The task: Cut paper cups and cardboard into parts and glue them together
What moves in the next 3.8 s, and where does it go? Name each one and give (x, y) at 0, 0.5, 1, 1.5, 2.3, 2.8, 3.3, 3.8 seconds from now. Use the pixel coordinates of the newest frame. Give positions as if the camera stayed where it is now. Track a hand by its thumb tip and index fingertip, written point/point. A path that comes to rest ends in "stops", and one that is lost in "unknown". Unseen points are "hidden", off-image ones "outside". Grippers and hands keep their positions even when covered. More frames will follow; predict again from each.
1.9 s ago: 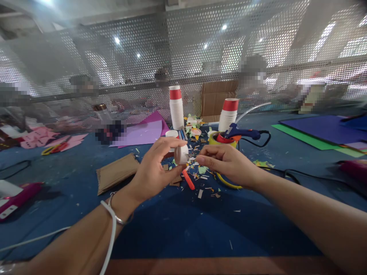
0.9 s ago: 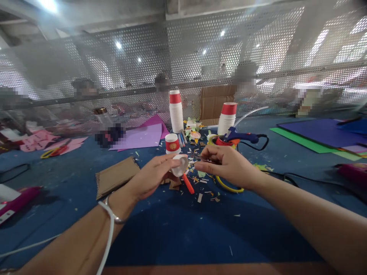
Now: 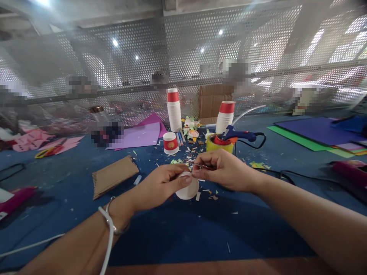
white cut paper cup base: (187, 186) (188, 183) (182, 167) (182, 167) (182, 172) (183, 172) (180, 169) (177, 163)
scissors with red and yellow handles: (205, 169) (210, 166) (201, 163) (202, 165) (202, 168) (203, 166) (213, 172) (212, 174)
left hand: (194, 177)/(193, 186) (196, 178)/(194, 183) (188, 168)/(187, 169) (187, 170)/(189, 170) (188, 172)/(179, 183) (189, 172)/(182, 179) (189, 169)/(186, 169) (182, 166)/(182, 162)
right hand: (189, 177)/(197, 176) (191, 172)/(200, 173) (190, 166)/(197, 168) (190, 171)/(198, 171) (193, 175)/(203, 175) (192, 167)/(203, 174) (192, 158)/(203, 167) (192, 156)/(202, 167)

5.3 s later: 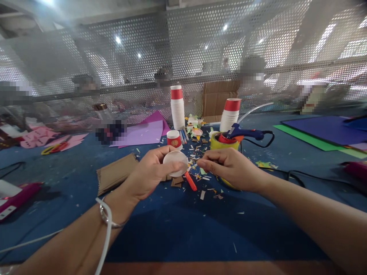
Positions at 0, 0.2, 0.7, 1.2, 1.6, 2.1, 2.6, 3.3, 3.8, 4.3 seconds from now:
white cut paper cup base: (175, 163) (177, 164) (183, 170) (183, 168) (183, 167) (188, 169) (186, 162) (193, 168) (196, 178) (181, 148)
scissors with red and yellow handles: (217, 171) (215, 168) (208, 163) (210, 161) (211, 157) (212, 159) (211, 155) (213, 159) (217, 160) (218, 170)
left hand: (188, 164)/(183, 161) (191, 164)/(183, 163) (195, 167)/(188, 165) (196, 166)/(189, 165) (196, 166)/(192, 165) (201, 171)/(197, 170) (195, 167)/(190, 158) (199, 177)/(197, 172) (197, 181)/(192, 172) (187, 162)/(181, 153)
right hand: (196, 161)/(212, 173) (197, 162)/(208, 172) (197, 165)/(208, 173) (198, 161)/(210, 171) (198, 157)/(211, 166) (194, 160)/(203, 168) (196, 160)/(205, 164) (196, 161)/(196, 162) (199, 165)/(199, 166) (198, 156)/(204, 167)

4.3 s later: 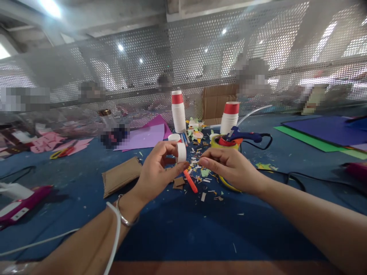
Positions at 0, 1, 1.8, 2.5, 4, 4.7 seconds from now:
white cut paper cup base: (181, 152) (184, 156) (182, 155) (183, 155) (183, 174) (190, 189)
scissors with red and yellow handles: (217, 173) (214, 175) (215, 174) (218, 172) (211, 166) (215, 168)
left hand: (188, 165)/(181, 156) (190, 168)/(183, 161) (187, 166)/(182, 159) (190, 168)/(183, 148) (195, 173)/(191, 176) (207, 187)/(201, 190)
right hand: (198, 159)/(204, 169) (195, 165)/(205, 175) (195, 165)/(206, 176) (198, 158)/(209, 173) (193, 172)/(206, 171) (200, 177)/(213, 181)

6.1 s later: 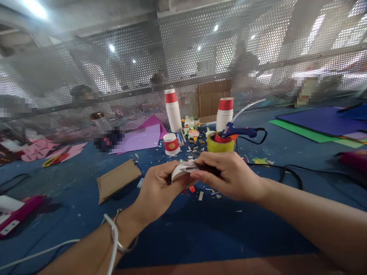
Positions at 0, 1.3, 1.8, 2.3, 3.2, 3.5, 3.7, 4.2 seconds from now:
white cut paper cup base: (183, 173) (178, 169) (171, 165) (171, 168) (172, 167) (173, 168) (174, 168) (176, 170)
left hand: (196, 177)/(189, 186) (191, 168)/(184, 170) (183, 166)/(176, 166) (180, 169)/(174, 168) (184, 168)/(179, 168) (186, 166)/(181, 169) (187, 167)/(183, 169) (190, 168)/(185, 170)
right hand: (192, 174)/(207, 178) (192, 156)/(207, 168) (188, 164)/(202, 172) (189, 164)/(207, 174) (190, 164)/(209, 175) (191, 163)/(211, 172) (191, 162)/(210, 172) (192, 163)/(206, 172)

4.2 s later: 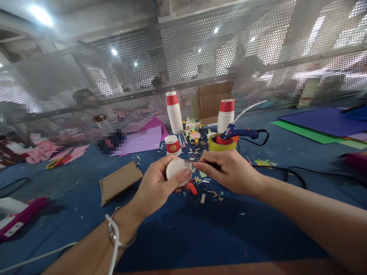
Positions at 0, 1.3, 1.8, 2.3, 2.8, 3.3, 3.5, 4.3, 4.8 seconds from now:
white cut paper cup base: (178, 172) (184, 177) (179, 172) (177, 169) (174, 172) (175, 172) (177, 170) (182, 177) (183, 178)
left hand: (192, 170)/(187, 171) (197, 175)/(191, 182) (193, 170)/(186, 172) (189, 169)/(183, 170) (187, 170)/(182, 172) (188, 170)/(183, 172) (190, 170)/(185, 172) (192, 177)/(188, 181) (196, 179)/(194, 181)
right hand: (194, 164)/(208, 174) (191, 172)/(202, 176) (194, 160)/(204, 168) (192, 169)/(203, 174) (193, 170)/(205, 175) (193, 171)/(206, 175) (193, 167)/(206, 171) (189, 174)/(201, 178) (195, 177)/(201, 180)

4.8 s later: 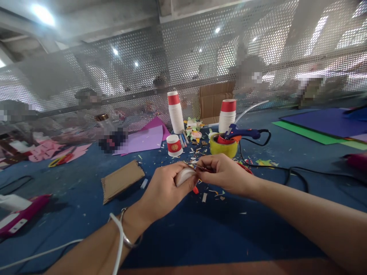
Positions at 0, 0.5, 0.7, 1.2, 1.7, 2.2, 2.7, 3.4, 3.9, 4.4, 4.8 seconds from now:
white cut paper cup base: (185, 177) (187, 176) (187, 177) (184, 175) (183, 175) (184, 177) (189, 178) (195, 178) (196, 177) (195, 172) (186, 164)
scissors with red and yellow handles: (204, 169) (205, 170) (205, 171) (209, 164) (207, 169) (204, 170) (205, 172) (208, 169) (207, 167) (211, 160) (212, 167)
left hand: (198, 178)/(196, 180) (195, 178)/(195, 180) (195, 178)/(195, 180) (197, 173)/(192, 173) (196, 171)/(193, 172) (195, 168)/(193, 173) (202, 173)/(198, 176) (195, 166)/(198, 175) (195, 168)/(195, 169) (193, 167)/(193, 162) (181, 162)/(183, 153)
right hand: (197, 176)/(202, 179) (199, 177)/(203, 179) (199, 177)/(203, 178) (202, 167)/(206, 171) (197, 172)/(199, 175) (197, 174)/(198, 178) (197, 177)/(204, 178) (199, 173)/(204, 174) (198, 169)/(204, 173) (204, 163)/(207, 165) (206, 169)/(207, 170)

